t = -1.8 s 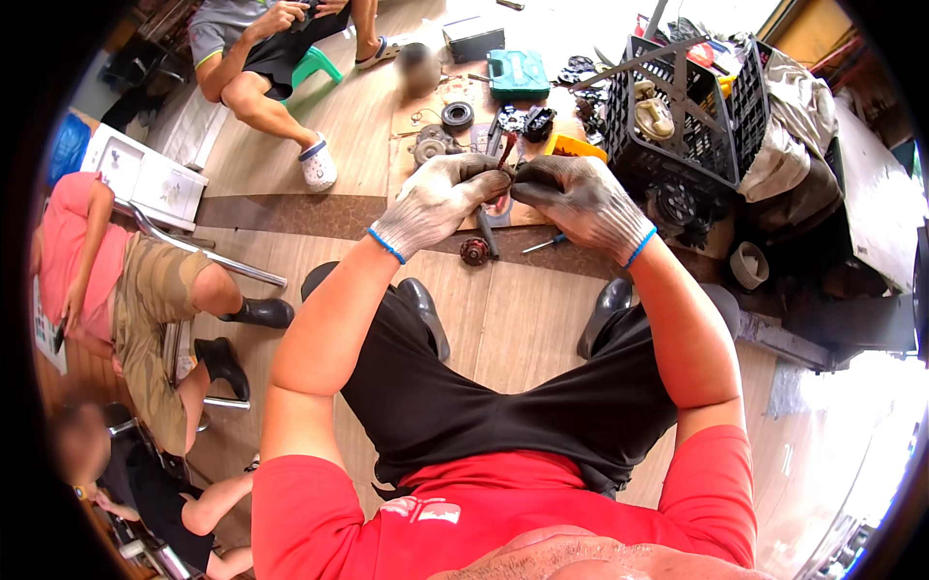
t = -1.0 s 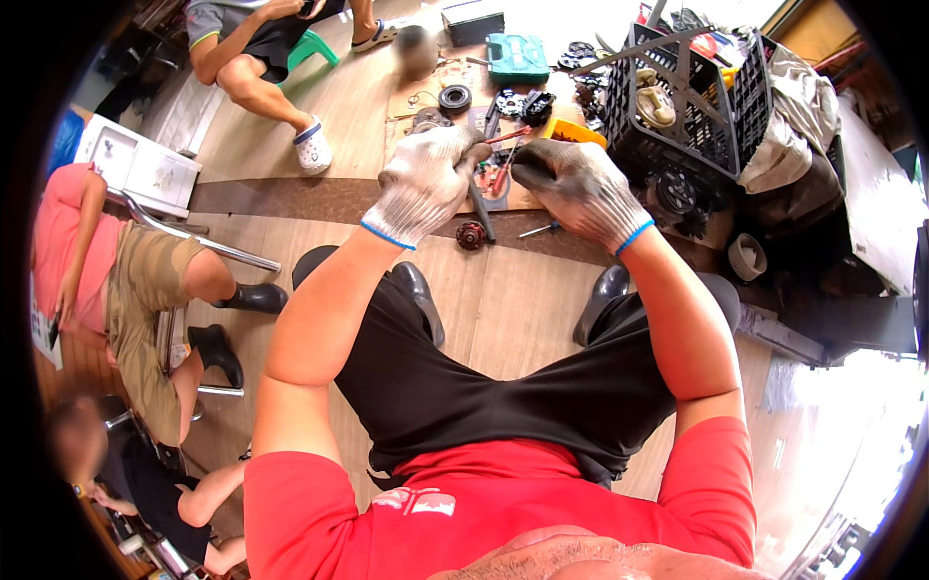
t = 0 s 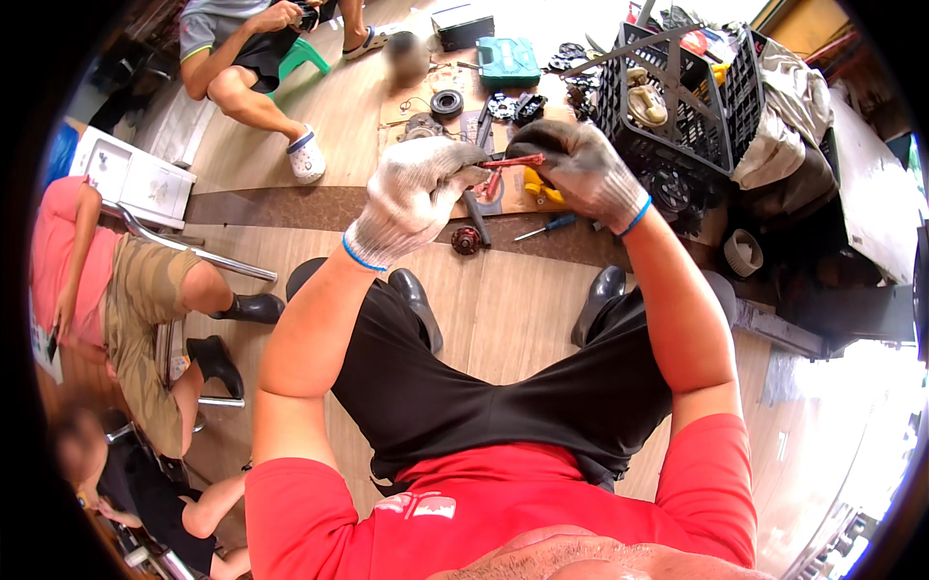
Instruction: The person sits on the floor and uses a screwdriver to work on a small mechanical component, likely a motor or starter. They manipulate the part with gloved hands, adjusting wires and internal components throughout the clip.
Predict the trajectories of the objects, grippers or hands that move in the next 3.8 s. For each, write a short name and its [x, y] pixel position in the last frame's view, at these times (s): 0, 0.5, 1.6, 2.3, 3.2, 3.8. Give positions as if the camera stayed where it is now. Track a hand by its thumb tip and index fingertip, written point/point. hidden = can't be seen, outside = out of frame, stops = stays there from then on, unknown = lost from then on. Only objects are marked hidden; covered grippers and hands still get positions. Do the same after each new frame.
small copper wire bundle: [508, 162] [486, 155] [506, 178] [486, 149] [485, 155] [481, 128]
left hand: [469, 167]/[478, 152] [450, 164]/[463, 145] [460, 182]/[473, 162] [447, 160]/[460, 138] [446, 161]/[459, 143] [443, 139]/[447, 129]

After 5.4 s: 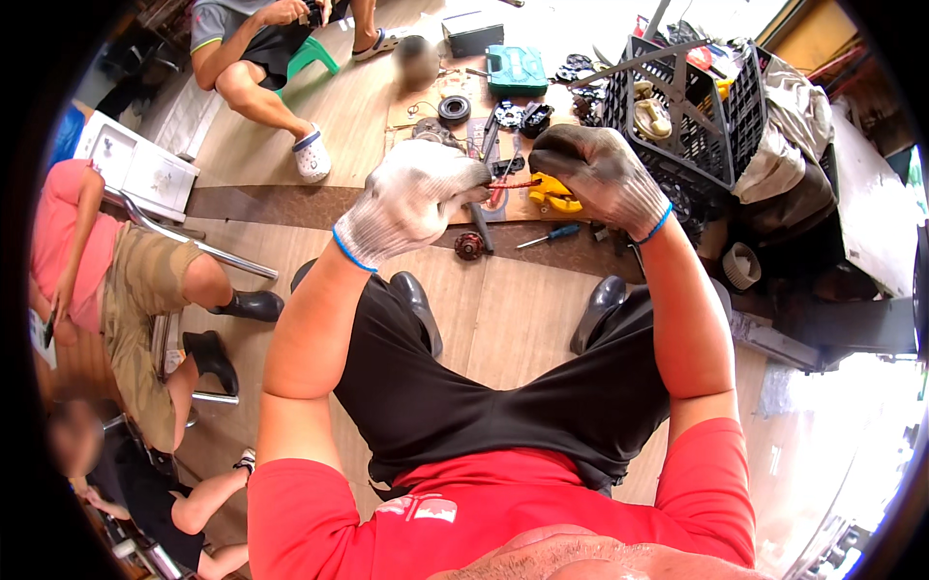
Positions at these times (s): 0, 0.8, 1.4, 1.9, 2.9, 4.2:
small copper wire bundle: [511, 186] [486, 125] [492, 131] [502, 162] [506, 168] [511, 167]
left hand: [473, 188]/[484, 172] [453, 127]/[454, 129] [463, 134]/[468, 156] [481, 153]/[484, 173] [486, 168]/[481, 180] [493, 174]/[492, 169]
right hand: [537, 161]/[536, 152] [508, 162]/[507, 162] [548, 148]/[548, 95] [524, 166]/[530, 143] [529, 172]/[537, 159] [538, 168]/[540, 161]

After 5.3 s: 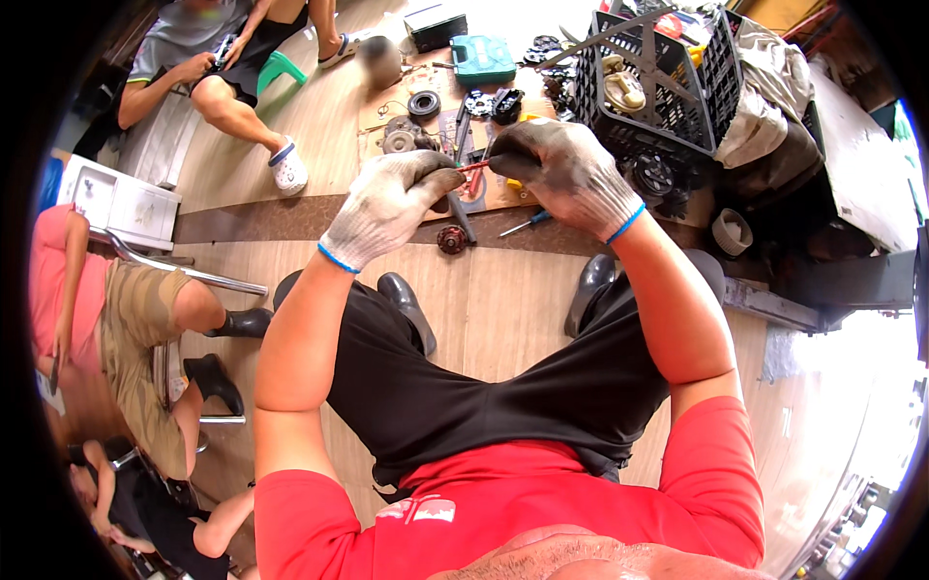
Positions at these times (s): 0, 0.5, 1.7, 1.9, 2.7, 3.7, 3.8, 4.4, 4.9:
small copper wire bundle: [475, 165] [474, 156] [477, 160] [474, 169] [448, 151] [451, 165] [452, 167] [475, 168] [479, 163]
left hand: [456, 175]/[451, 175] [448, 160]/[450, 168] [452, 161]/[454, 162] [437, 170]/[454, 150] [430, 152]/[432, 137] [434, 168]/[436, 159] [430, 170]/[440, 154] [452, 177]/[454, 154] [466, 170]/[464, 167]
right hand: [499, 162]/[501, 144] [500, 155]/[507, 138] [494, 162]/[504, 140] [500, 173]/[504, 162] [479, 159]/[489, 153] [478, 172]/[491, 161] [480, 177]/[486, 159] [497, 173]/[504, 159] [497, 164]/[510, 151]

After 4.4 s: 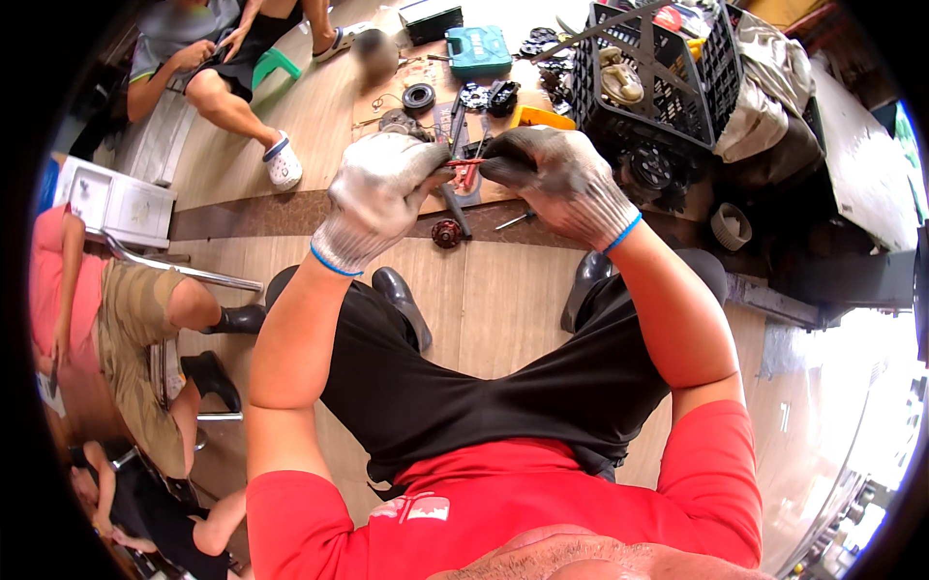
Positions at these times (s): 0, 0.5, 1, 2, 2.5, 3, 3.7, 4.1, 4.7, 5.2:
small copper wire bundle: [466, 162] [470, 157] [468, 153] hidden hidden hidden [507, 158] [459, 135] [451, 121] hidden
left hand: [442, 171]/[444, 148] [456, 165]/[454, 162] [446, 158]/[450, 160] [588, 197]/[590, 196] [636, 233]/[646, 226] [630, 227]/[652, 219] [464, 148]/[495, 128] [444, 135]/[453, 112] [429, 127]/[423, 104] [396, 131]/[398, 107]
right hand: [488, 167]/[496, 152] [488, 158]/[501, 144] [486, 155]/[499, 144] [593, 182]/[590, 171] unknown

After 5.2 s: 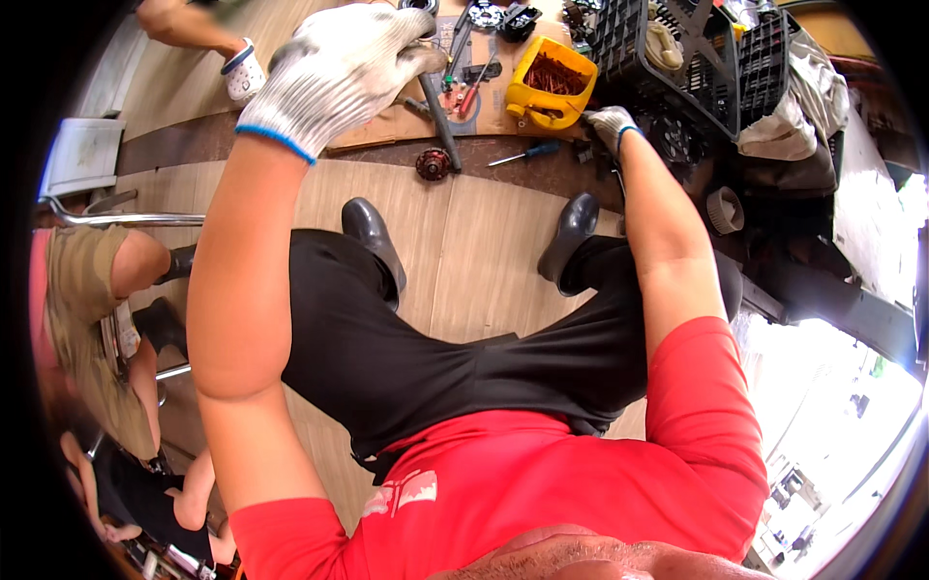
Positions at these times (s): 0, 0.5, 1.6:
left hand: [417, 53]/[427, 20] [421, 64]/[427, 27] [542, 40]/[533, 19]
right hand: [583, 129]/[578, 126] [558, 86]/[556, 99] outside

